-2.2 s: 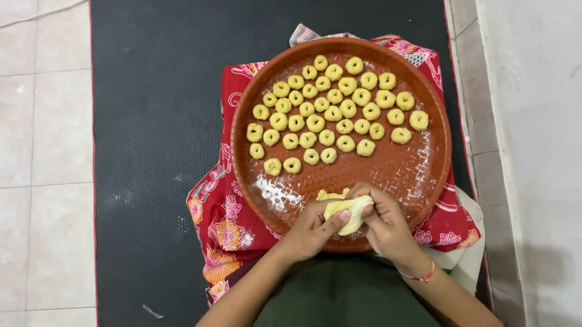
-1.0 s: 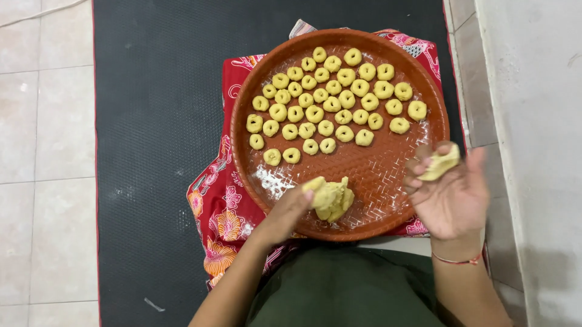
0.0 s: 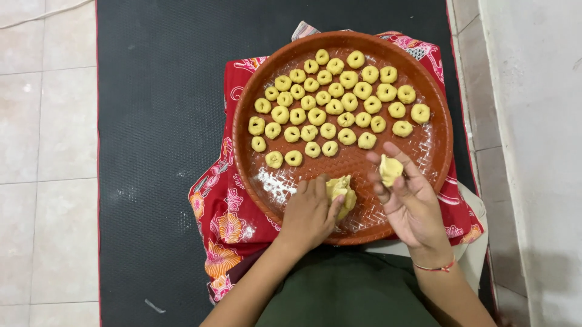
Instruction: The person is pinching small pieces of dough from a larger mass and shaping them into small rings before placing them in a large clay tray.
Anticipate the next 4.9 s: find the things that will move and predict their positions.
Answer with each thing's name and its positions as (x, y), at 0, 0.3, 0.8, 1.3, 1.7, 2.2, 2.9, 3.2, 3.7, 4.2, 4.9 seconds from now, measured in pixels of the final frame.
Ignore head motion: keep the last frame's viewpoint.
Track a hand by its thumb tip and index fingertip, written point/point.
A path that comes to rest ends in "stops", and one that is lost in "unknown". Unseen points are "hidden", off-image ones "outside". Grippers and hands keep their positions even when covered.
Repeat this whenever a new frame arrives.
large yellow dough lump: (340, 195) (339, 199) (334, 185) stops
small yellow dough piece (ring): (390, 170) (384, 174) (343, 190) (351, 204) (338, 199) (340, 200) (347, 204) (344, 205) (344, 197) (352, 204) (345, 204)
left hand: (343, 195)/(327, 179) (337, 195)/(325, 182) (334, 196)/(332, 196) (350, 209)/(341, 197) (335, 198)/(338, 198) (341, 203)/(339, 211) (350, 213)/(335, 212) (349, 216)/(335, 220) (343, 203)/(342, 218) (349, 202)/(352, 219) (346, 207)/(334, 212)
right hand: (396, 178)/(388, 146) (389, 175)/(376, 167) (345, 197)/(334, 178) (345, 205)/(337, 203) (347, 205)/(343, 187) (348, 198)/(349, 191) (349, 208)/(349, 191) (347, 205)/(342, 197) (343, 206)/(344, 185) (357, 203)/(355, 193) (349, 212)/(349, 197)

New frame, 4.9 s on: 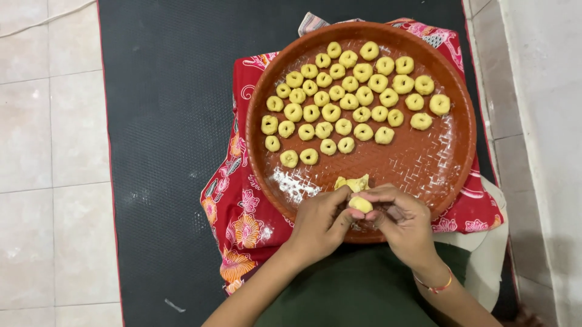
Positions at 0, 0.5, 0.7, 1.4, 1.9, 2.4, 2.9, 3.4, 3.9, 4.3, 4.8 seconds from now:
small yellow dough piece (ring): (360, 204) (355, 199) (357, 201) (350, 194) (348, 198) (360, 200) (361, 198) (366, 210) (361, 202) (363, 207) (355, 200)
left hand: (362, 209)/(349, 213) (351, 198)/(359, 211) (352, 199)/(357, 214) (347, 200)/(349, 210) (347, 206)/(352, 208) (353, 199)/(352, 222) (346, 192)/(352, 220) (360, 208)/(366, 208) (355, 202)/(359, 209) (356, 204)/(360, 221) (346, 195)/(354, 216)
right hand: (365, 212)/(364, 195) (353, 218)/(361, 191) (353, 215)/(361, 186) (362, 203)/(351, 192) (351, 211)/(349, 193) (356, 207)/(357, 187) (358, 210)/(356, 188) (372, 204)/(371, 202) (371, 196)/(365, 187) (349, 222)/(351, 195) (349, 214)/(346, 182)

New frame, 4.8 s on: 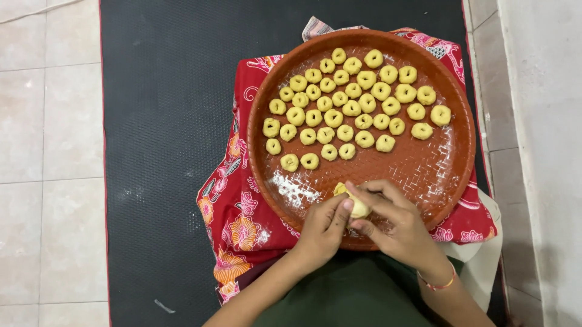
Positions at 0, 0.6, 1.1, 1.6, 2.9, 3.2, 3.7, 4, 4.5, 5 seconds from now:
small yellow dough piece (ring): (357, 206) (358, 196) (359, 201) (365, 197) (366, 196) (370, 199) (373, 198) (375, 200) (376, 199) (378, 208)
left hand: (349, 201)/(356, 221) (345, 197)/(347, 213) (355, 205)/(358, 201) (363, 201)/(364, 198) (365, 202)/(372, 198) (375, 212)/(371, 202) (378, 207)/(382, 196) (380, 208)/(384, 197) (375, 198)/(382, 198) (377, 221)/(382, 219)
right hand: (351, 220)/(349, 188) (359, 204)/(357, 192) (364, 210)/(361, 189) (368, 201)/(368, 188) (373, 198)/(370, 183) (379, 199)/(374, 186) (384, 197)/(378, 186) (389, 198)/(383, 185) (389, 199)/(380, 181) (384, 208)/(378, 199)

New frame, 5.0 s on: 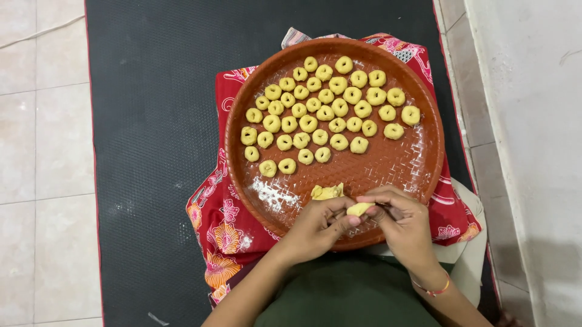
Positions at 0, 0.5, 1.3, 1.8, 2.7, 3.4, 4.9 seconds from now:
large yellow dough lump: (326, 193) (326, 193) (326, 193) (326, 193) (326, 193) (326, 193) (331, 213)
small yellow dough piece (ring): (360, 209) (352, 208) (356, 212) (358, 216) (354, 218) (367, 159) (381, 152)
left hand: (358, 221)/(364, 219) (353, 216)/(359, 215) (353, 210)/(361, 211) (355, 221)/(357, 221) (353, 210)/(353, 221) (307, 196)/(316, 195) (325, 235)/(320, 205)
right hand: (366, 209)/(359, 200) (360, 212)/(355, 200) (368, 205)/(366, 190) (362, 211)/(363, 198) (355, 219)/(350, 206) (373, 158)/(371, 145) (346, 210)/(340, 196)

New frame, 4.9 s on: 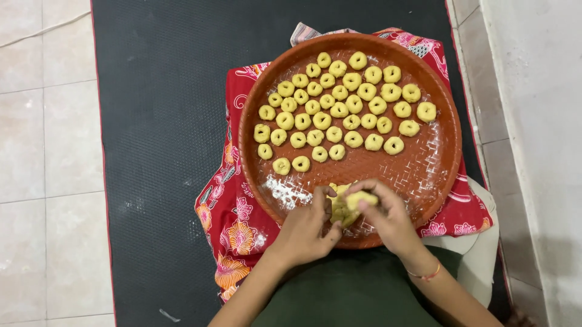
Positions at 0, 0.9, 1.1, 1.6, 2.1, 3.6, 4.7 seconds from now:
small yellow dough ball: (361, 200) (386, 202) (363, 192) (352, 200) (340, 208) (410, 185) (368, 186)
tiny yellow dough scrap: hidden hidden hidden hidden hidden (349, 230) (345, 193)
left hand: (335, 229)/(329, 199) (330, 223)/(329, 217) (331, 221)/(331, 214) (334, 222)/(335, 218) (337, 214)/(342, 205) (350, 225)/(343, 244) (348, 203)/(328, 190)
right hand: (356, 204)/(349, 190) (405, 173)/(382, 208) (371, 179)/(361, 169) (413, 168)/(400, 208) (335, 226)/(336, 202) (410, 184)/(404, 171) (361, 190)/(358, 177)

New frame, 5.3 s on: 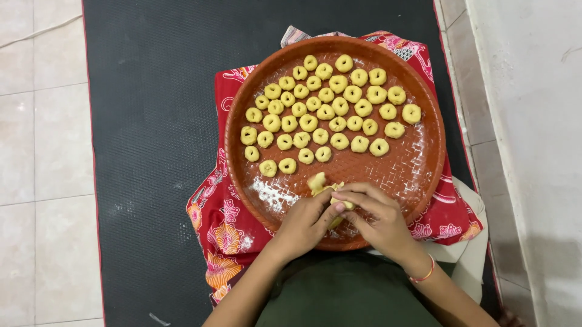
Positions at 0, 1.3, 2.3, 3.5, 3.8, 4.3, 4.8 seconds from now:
small yellow dough ball: (343, 202) (397, 175) (342, 196) (346, 197) (342, 198) (342, 204) (349, 205)
tiny yellow dough scrap: (316, 181) (307, 168) stops
left hand: (341, 206)/(335, 210) (330, 202)/(331, 196) (349, 202)/(341, 213) (343, 198)/(339, 210) (340, 198)/(337, 208) (338, 194)/(337, 216) (337, 201)/(346, 203)
right hand: (338, 212)/(333, 194) (397, 169)/(389, 168) (336, 206)/(336, 188) (346, 204)/(351, 168) (345, 205)/(337, 183) (333, 212)/(333, 186) (339, 207)/(339, 194)

